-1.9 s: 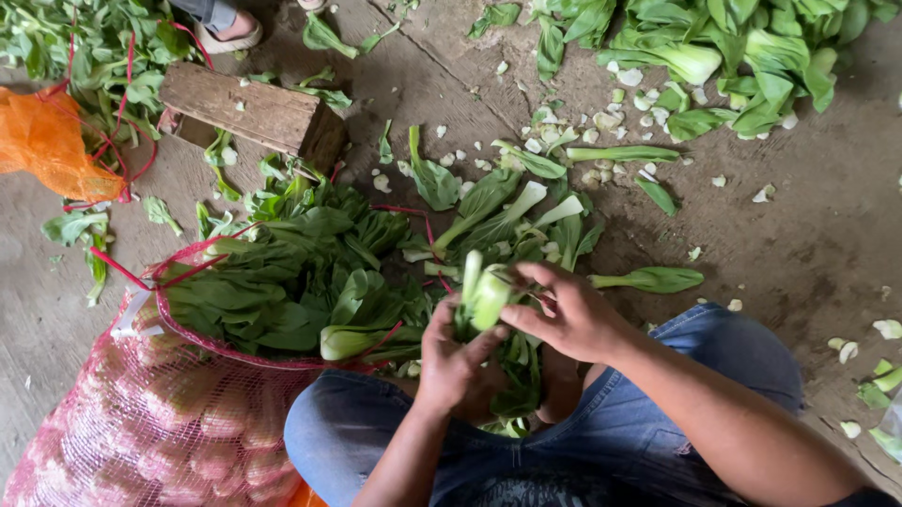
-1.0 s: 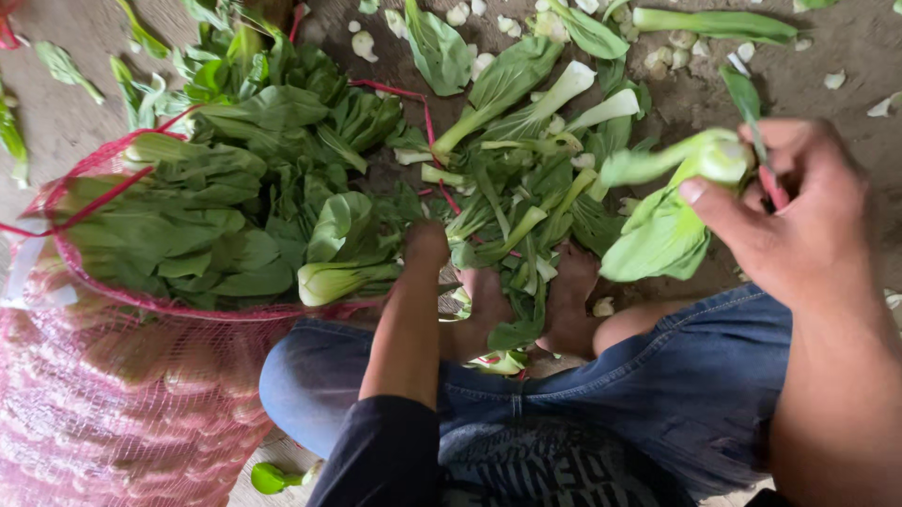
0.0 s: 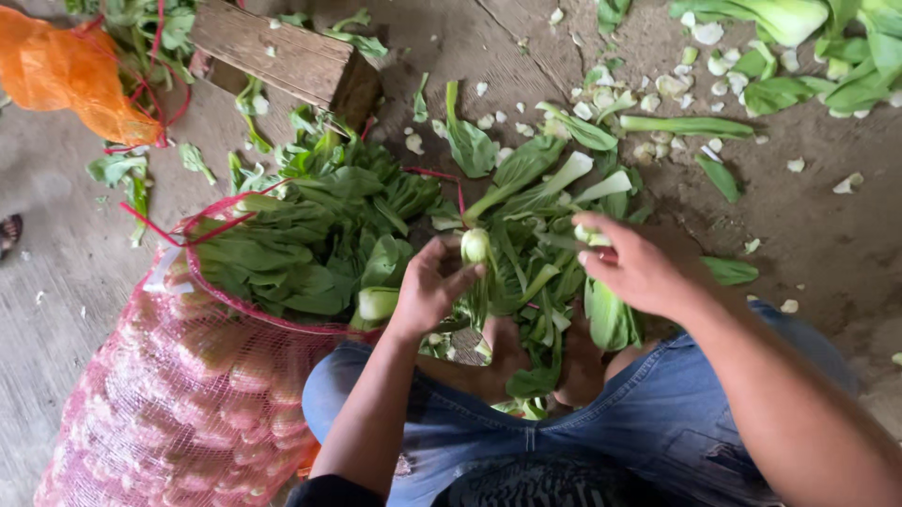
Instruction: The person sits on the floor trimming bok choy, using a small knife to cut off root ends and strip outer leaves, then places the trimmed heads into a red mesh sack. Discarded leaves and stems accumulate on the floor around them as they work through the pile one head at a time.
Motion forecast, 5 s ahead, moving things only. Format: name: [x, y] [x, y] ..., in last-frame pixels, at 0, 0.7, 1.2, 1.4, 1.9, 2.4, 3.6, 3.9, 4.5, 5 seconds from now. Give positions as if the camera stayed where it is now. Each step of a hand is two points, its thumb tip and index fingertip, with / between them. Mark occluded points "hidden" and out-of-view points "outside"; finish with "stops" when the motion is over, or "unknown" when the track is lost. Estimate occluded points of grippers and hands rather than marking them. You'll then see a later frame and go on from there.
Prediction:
small red-handled knife: [585, 248] [558, 267] [647, 216] [659, 235] hidden hidden [560, 278] [557, 278] [551, 279] [495, 325]
pale green bok choy head: [606, 289] [585, 334] [617, 301] [626, 308] [626, 341] [556, 326] [559, 356] [581, 341] [545, 356] [526, 369]
bok choy head: [476, 261] [497, 317] [449, 234] [449, 248] [460, 247] [486, 258] [523, 291] [528, 307] [504, 283] [455, 316]
left hand: [480, 270]/[474, 247] [500, 325]/[501, 301] [449, 253]/[447, 241] [446, 279]/[433, 271] [474, 243]/[452, 233] [505, 283]/[455, 240] [528, 313]/[500, 265] [507, 318]/[503, 274] [507, 313]/[480, 269] [474, 347]/[434, 302]
right hand: [583, 264]/[576, 226] [560, 282]/[556, 266] [626, 234]/[619, 219] [636, 250]/[624, 245] [599, 298]/[591, 271] [560, 285]/[543, 250] [542, 310]/[546, 275] [559, 320]/[558, 276] [531, 306]/[542, 283] [515, 326]/[504, 303]

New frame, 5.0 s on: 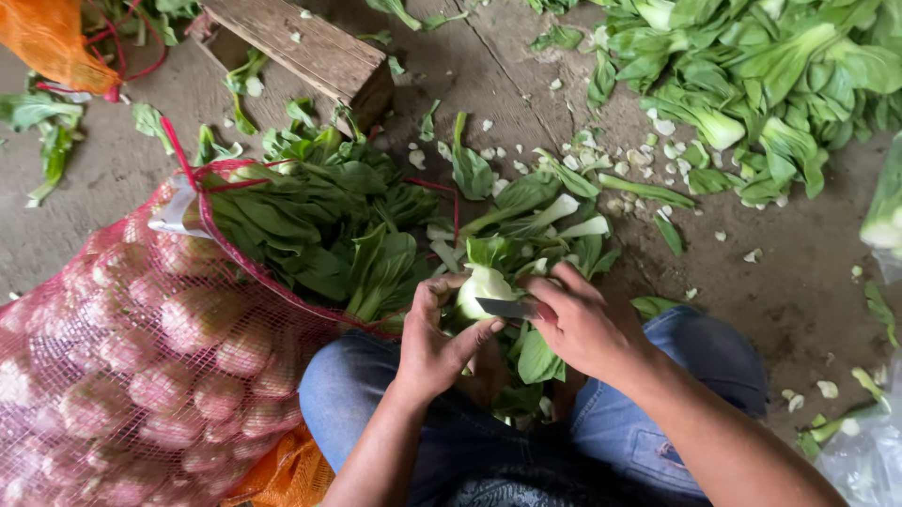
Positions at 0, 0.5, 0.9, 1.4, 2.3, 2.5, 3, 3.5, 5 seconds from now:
small red-handled knife: [516, 308] [546, 306] [530, 318] [549, 263] outside outside [644, 209] [573, 254] [586, 238]
pale green bok choy head: [541, 349] [555, 388] [560, 380] [537, 327] hidden hidden hidden hidden hidden
bok choy head: [485, 293] [494, 319] [465, 307] [497, 309] hidden hidden hidden hidden hidden
left hand: [501, 324]/[465, 279] [502, 355]/[486, 306] [477, 322]/[450, 287] [484, 286]/[500, 273] [530, 285]/[507, 275] outside [368, 271]/[343, 234] [373, 282]/[318, 229] [422, 292]/[370, 274]
right hand: [534, 310]/[527, 289] [541, 326]/[528, 287] [533, 337]/[528, 315] [527, 280]/[516, 261] [523, 268]/[518, 262] outside [603, 207]/[597, 201] [548, 256]/[547, 240] [565, 247]/[565, 233]

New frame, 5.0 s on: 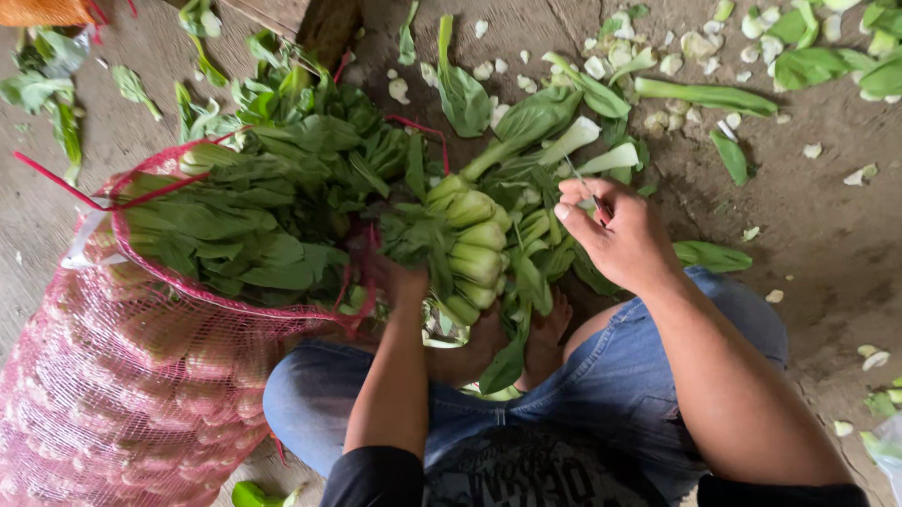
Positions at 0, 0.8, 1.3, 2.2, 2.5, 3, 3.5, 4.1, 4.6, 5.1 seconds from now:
small red-handled knife: [592, 197] [559, 201] [474, 308] [521, 287] [527, 287] [524, 299] [577, 268] [650, 226] [583, 233] [485, 317]
bok choy head: hidden [433, 261] [439, 290] [477, 312] [474, 319] [489, 325] hidden hidden hidden hidden
bok choy head: hidden hidden hidden hidden hidden hidden hidden [485, 212] [420, 223] [457, 292]
left hand: [425, 246]/[363, 235] [451, 291]/[415, 239] [473, 292]/[390, 284] [483, 343]/[467, 284] [469, 330]/[458, 258] [487, 329]/[453, 238] [479, 305]/[480, 288] [498, 221]/[472, 182] [442, 252]/[396, 203] [492, 311]/[424, 260]
right hand: [562, 213]/[566, 190] [559, 215]/[556, 199] [500, 298]/[493, 278] [516, 328]/[479, 269] [517, 340]/[499, 281] [544, 354]/[520, 272] unknown

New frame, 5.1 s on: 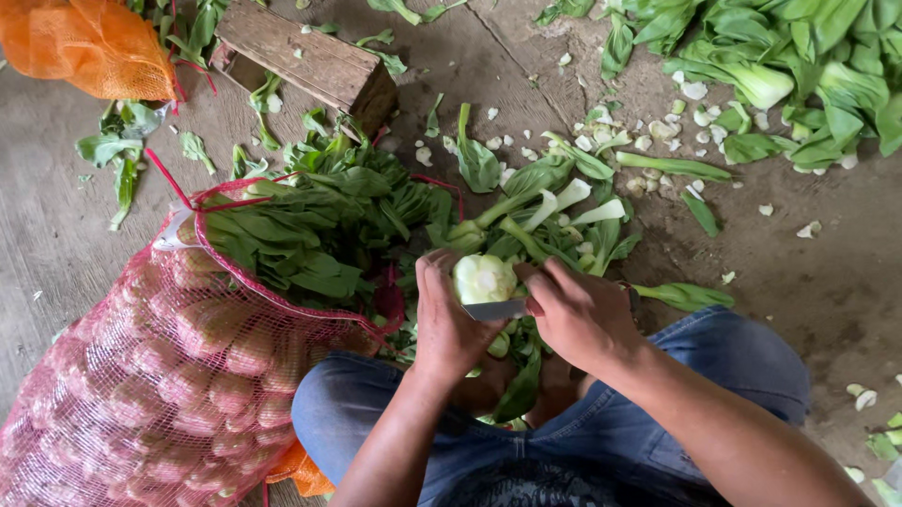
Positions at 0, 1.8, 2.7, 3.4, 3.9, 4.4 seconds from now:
small red-handled knife: [505, 308] hidden [537, 288] [529, 299] [506, 311] [561, 282]
bok choy head: hidden hidden [433, 277] [489, 329] [491, 307] [474, 315]
left hand: [510, 303]/[460, 251] [474, 288]/[466, 262] [453, 308]/[414, 249] [510, 367]/[478, 302] [516, 327]/[467, 280] [487, 351]/[466, 293]

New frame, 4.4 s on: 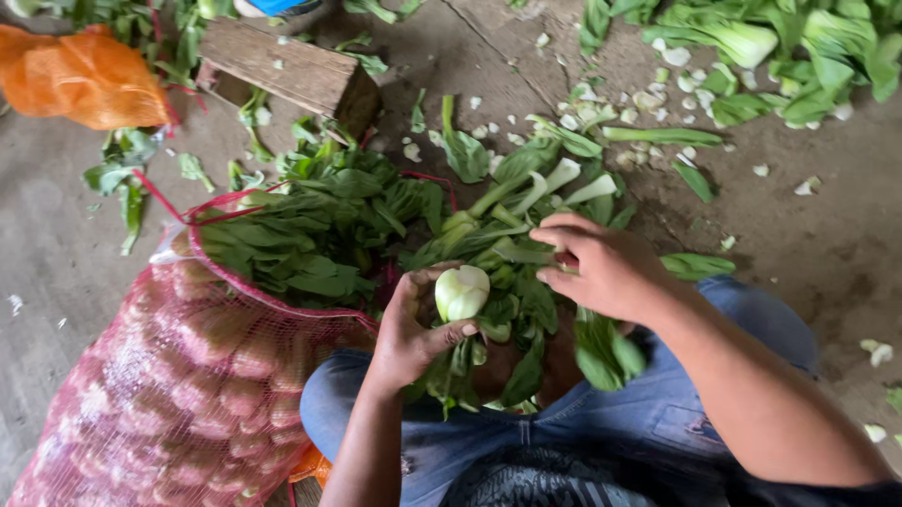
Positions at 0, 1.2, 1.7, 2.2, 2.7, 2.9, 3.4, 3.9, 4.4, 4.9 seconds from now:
small red-handled knife: [547, 256] hidden [653, 191] [635, 185] [620, 182] [613, 187] [483, 278] [462, 275] [507, 253] [590, 220]
large bok choy head: hidden hidden hidden hidden [409, 283] [430, 314] [408, 278] [444, 287] [442, 282] [471, 294]
left hand: [478, 329]/[454, 275] [445, 277]/[437, 255] [521, 257]/[518, 243] [507, 264]/[489, 225] [358, 261]/[354, 241] [361, 276]/[367, 256] [444, 289]/[368, 261] [470, 296]/[401, 271] [479, 296]/[411, 260] [489, 335]/[464, 265]

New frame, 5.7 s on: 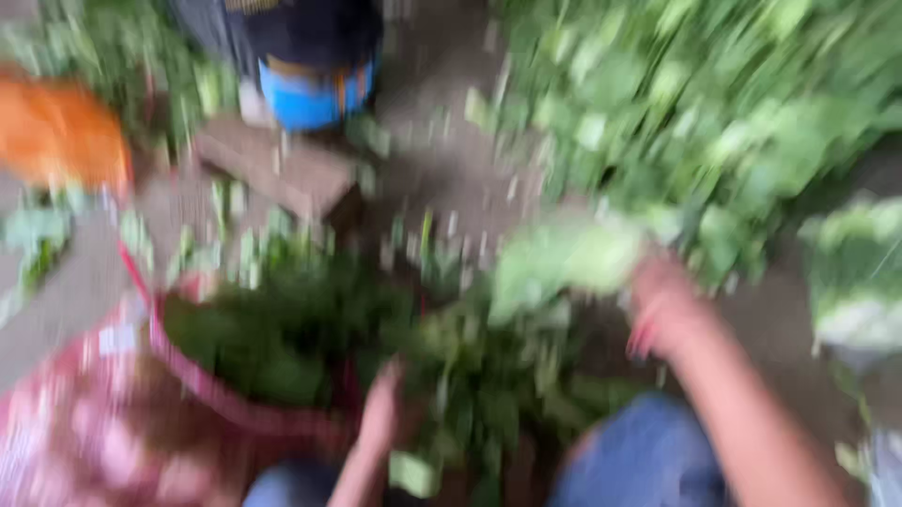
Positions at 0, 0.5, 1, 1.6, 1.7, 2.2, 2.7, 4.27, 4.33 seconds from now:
small red-handled knife: [648, 327] [612, 360] [558, 368] [542, 413] [517, 433] [474, 454] [500, 425] hidden outside
bok choy head: hidden hidden [440, 406] [443, 401] [450, 412] [464, 438] [471, 415] outside hidden
left hand: [431, 399]/[410, 359] [434, 441]/[438, 417] [424, 418]/[422, 405] [470, 426]/[446, 382] [472, 436]/[446, 386] [464, 472]/[452, 411] [478, 455]/[446, 386] [459, 438]/[457, 414] [463, 430]/[461, 405]
right hand: [624, 286]/[617, 274] [576, 357]/[571, 338] [535, 373]/[539, 356] [555, 408]/[544, 386] [538, 420]/[528, 399] [500, 441]/[497, 423] [484, 437]/[485, 385] outside outside

